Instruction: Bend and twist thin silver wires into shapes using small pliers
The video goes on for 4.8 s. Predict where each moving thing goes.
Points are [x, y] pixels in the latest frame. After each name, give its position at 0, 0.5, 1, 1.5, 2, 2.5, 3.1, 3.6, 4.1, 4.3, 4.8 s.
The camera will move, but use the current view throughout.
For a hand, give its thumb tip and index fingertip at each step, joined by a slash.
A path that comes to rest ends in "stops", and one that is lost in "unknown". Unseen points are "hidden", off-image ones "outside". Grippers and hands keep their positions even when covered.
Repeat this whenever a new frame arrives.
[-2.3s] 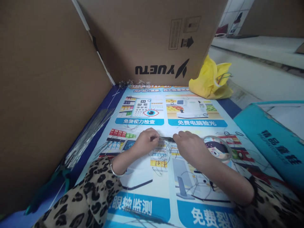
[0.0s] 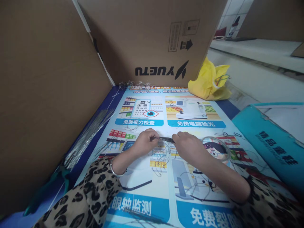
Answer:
small yellow-handled pliers: [171, 140] [170, 140] [169, 140] [170, 140] [169, 139] [172, 138] [175, 135] [177, 133] [180, 135] [185, 141] [174, 151]
left hand: [156, 140]/[160, 140] [156, 139]/[160, 140] [156, 140]/[160, 140] [156, 140]/[160, 140] [156, 139]/[160, 140] [153, 134]/[156, 135] [157, 135]/[159, 136] [160, 136]/[161, 135] [154, 130]/[155, 133] stops
right hand: [178, 143]/[177, 143] [181, 142]/[178, 142] [181, 141]/[177, 142] [181, 143]/[177, 142] [181, 143]/[177, 143] [175, 140]/[174, 140] [170, 137]/[172, 143] [171, 135]/[172, 138] [177, 137]/[178, 137] [187, 144]/[189, 142] [182, 147]/[181, 151]

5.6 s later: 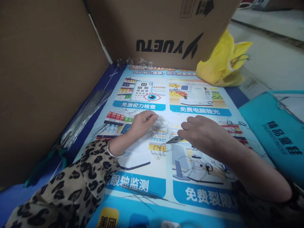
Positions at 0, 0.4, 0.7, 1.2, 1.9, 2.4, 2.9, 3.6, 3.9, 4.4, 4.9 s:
small yellow-handled pliers: [178, 139] [180, 133] [182, 126] [178, 145] [169, 142] [165, 144] [166, 142] [170, 148] [168, 150] [172, 150] [172, 150]
right hand: [186, 134]/[186, 138] [191, 128]/[190, 133] [190, 123]/[191, 128] [185, 139]/[186, 143] [180, 138]/[179, 142] [176, 141]/[175, 145] [177, 139]/[176, 142] [182, 144]/[181, 148] [180, 145]/[179, 150] [184, 145]/[183, 151] [183, 145]/[183, 150]

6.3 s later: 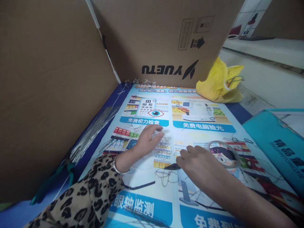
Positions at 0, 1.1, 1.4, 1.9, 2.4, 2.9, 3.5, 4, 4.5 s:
small yellow-handled pliers: [175, 167] [178, 148] [184, 141] [182, 141] [181, 140] [183, 138] [181, 139] [185, 139] [183, 144]
bent silver wire shape: [163, 143] [161, 145] [163, 143] [165, 145] [163, 145] [166, 143] [164, 143] [169, 144] [171, 148]
left hand: [162, 133]/[163, 131] [161, 131]/[162, 127] [158, 131]/[162, 127] [165, 138]/[167, 136] [164, 134]/[165, 134] [164, 133]/[167, 129] [161, 133]/[163, 131] [165, 138]/[169, 137] [171, 141]/[174, 141]
right hand: [187, 162]/[186, 167] [178, 148]/[176, 149] [179, 141]/[180, 146] [177, 142]/[177, 145] [181, 142]/[178, 141] [183, 140]/[181, 138] [182, 141]/[181, 140] [179, 143]/[178, 141] [180, 145]/[179, 148]

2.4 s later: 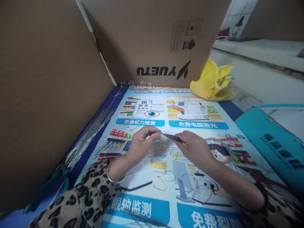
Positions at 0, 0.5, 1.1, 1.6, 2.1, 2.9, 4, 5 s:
small yellow-handled pliers: [177, 139] [179, 137] [176, 138] [179, 137] [178, 142] [170, 144] stops
bent silver wire shape: [159, 145] [161, 143] [159, 143] [164, 143] [166, 147] [160, 145] stops
left hand: [159, 134]/[160, 133] [159, 133]/[162, 129] [156, 133]/[158, 130] [159, 137]/[164, 137] [166, 141]/[169, 140] [156, 136]/[162, 136] stops
right hand: [176, 141]/[174, 140] [178, 139]/[177, 137] [178, 140]/[176, 139] [173, 142]/[173, 140] [174, 144]/[174, 146] [170, 147]/[174, 157] [168, 146]/[167, 158] [167, 147]/[170, 158]

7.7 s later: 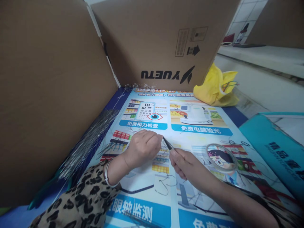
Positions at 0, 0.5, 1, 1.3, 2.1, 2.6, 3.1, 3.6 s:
small yellow-handled pliers: [170, 147] [174, 147] [175, 148] [175, 147] [177, 145] [172, 146] stops
right hand: [170, 149]/[175, 164] [171, 150]/[180, 161] [173, 151]/[180, 159] [173, 150]/[181, 159] [173, 148]/[183, 158] [171, 149]/[179, 162] stops

